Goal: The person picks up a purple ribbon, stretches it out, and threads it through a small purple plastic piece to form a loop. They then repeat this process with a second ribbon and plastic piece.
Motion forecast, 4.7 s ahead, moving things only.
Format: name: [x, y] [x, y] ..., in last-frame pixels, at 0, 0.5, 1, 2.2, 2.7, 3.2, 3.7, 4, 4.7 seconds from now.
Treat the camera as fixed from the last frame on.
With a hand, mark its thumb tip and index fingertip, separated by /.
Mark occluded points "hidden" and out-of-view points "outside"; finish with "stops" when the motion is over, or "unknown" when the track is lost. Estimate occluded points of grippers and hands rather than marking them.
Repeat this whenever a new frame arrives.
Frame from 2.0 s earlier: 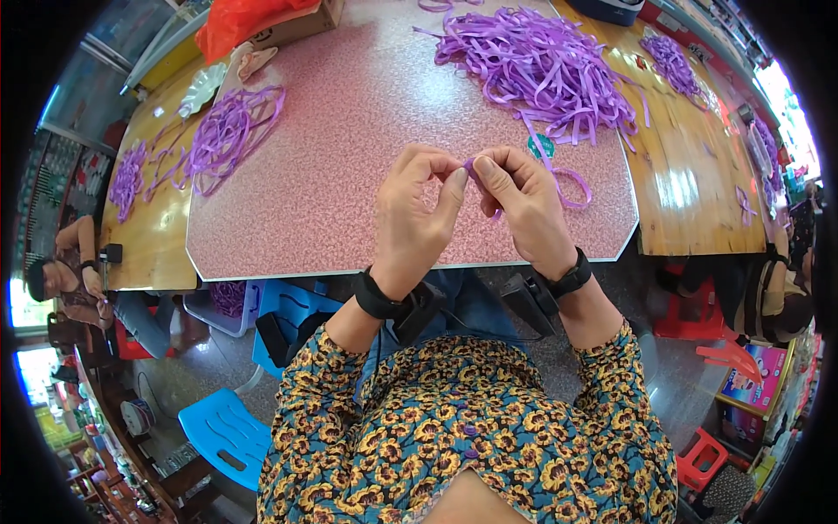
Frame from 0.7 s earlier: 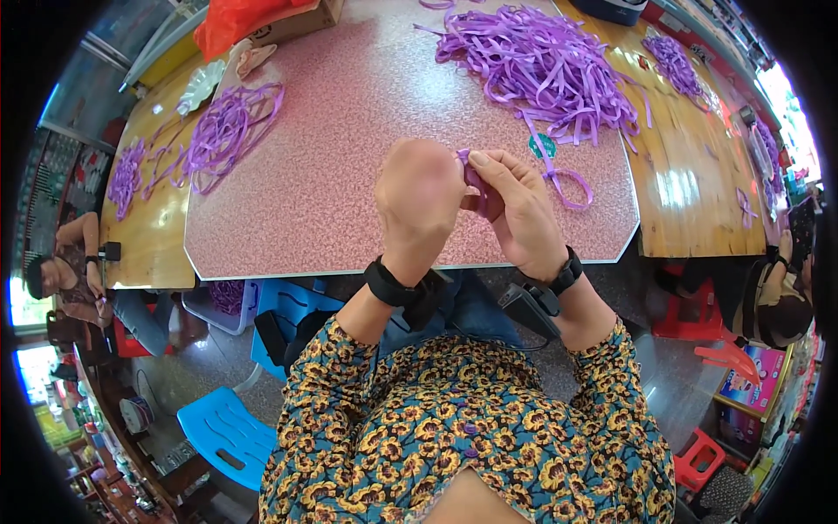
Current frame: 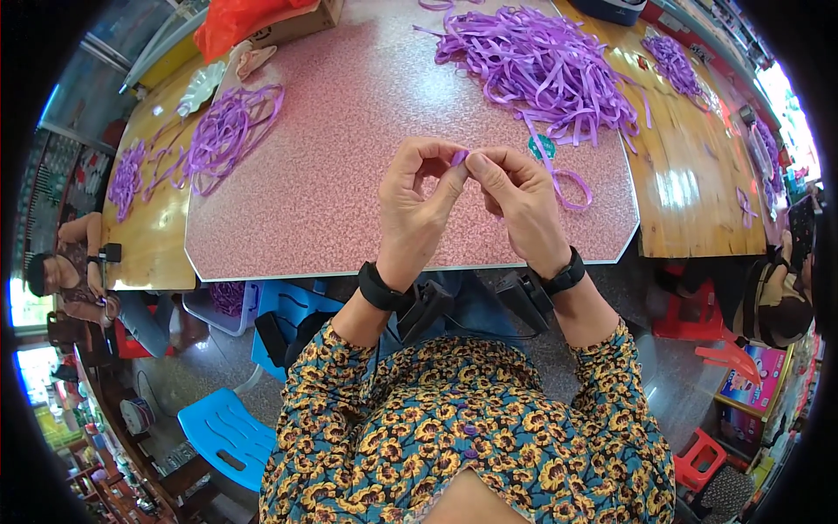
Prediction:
purple ribbon: [460, 159] [452, 155] [459, 163] [480, 161] [475, 173] [474, 170] [467, 193] [472, 186] [469, 164]
left hand: [466, 165]/[455, 149] [409, 146]/[414, 137] [431, 167]/[435, 172] [467, 186]/[466, 174] [462, 176]/[464, 176] [458, 177]/[460, 174] [460, 175]/[462, 172] [468, 182]/[472, 170] [460, 171]/[462, 161]
right hand: [478, 160]/[466, 159] [486, 163]/[483, 159] [488, 164]/[488, 159] [489, 164]/[480, 169] [481, 177]/[477, 178] [479, 181]/[478, 172] [484, 191]/[479, 187] [489, 187]/[486, 183] [479, 173]/[476, 166]

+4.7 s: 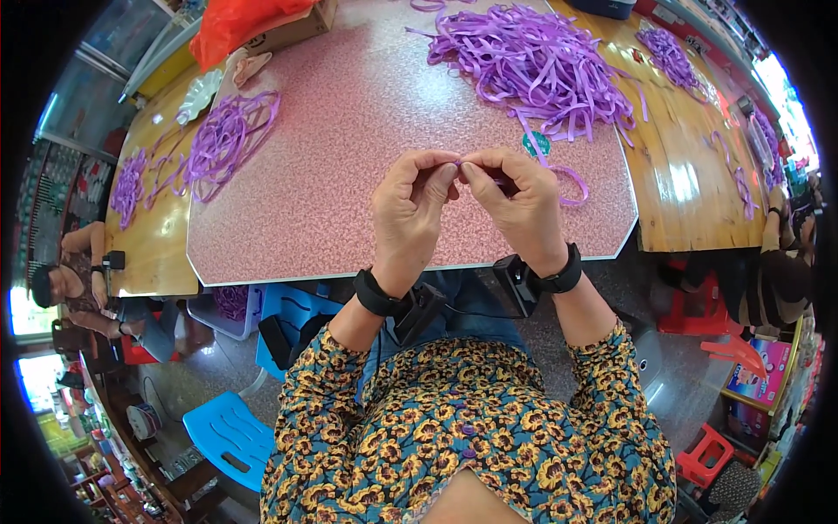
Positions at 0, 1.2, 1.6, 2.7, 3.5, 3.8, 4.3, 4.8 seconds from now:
purple ribbon: [460, 164] [456, 167] [466, 179] [466, 160] [467, 164] [464, 161] [473, 171] [474, 179]
left hand: [451, 171]/[453, 161] [447, 167]/[439, 143] [451, 175]/[450, 164] [458, 173]/[450, 161] [449, 170]/[442, 159] [450, 171]/[453, 156] [461, 183]/[457, 174] [464, 188]/[464, 180]
right hand: [470, 172]/[467, 165] [466, 167]/[460, 172] [476, 165]/[468, 178] [484, 158]/[473, 169] [483, 153]/[472, 164] [480, 156]/[466, 164] [488, 173]/[482, 166] [489, 183]/[486, 178]

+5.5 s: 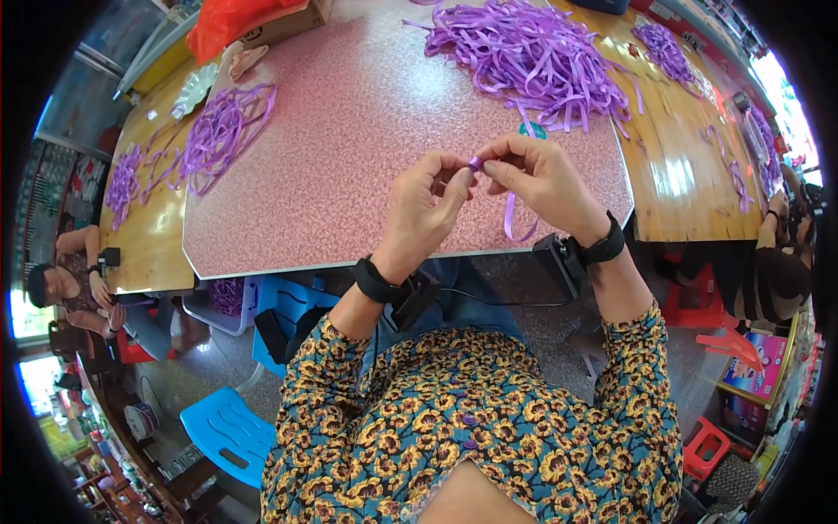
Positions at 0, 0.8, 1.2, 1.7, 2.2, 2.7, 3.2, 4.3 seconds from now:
purple ribbon: [475, 164] [467, 166] [467, 168] [467, 169] [467, 170] [466, 170] [481, 205] [474, 174]

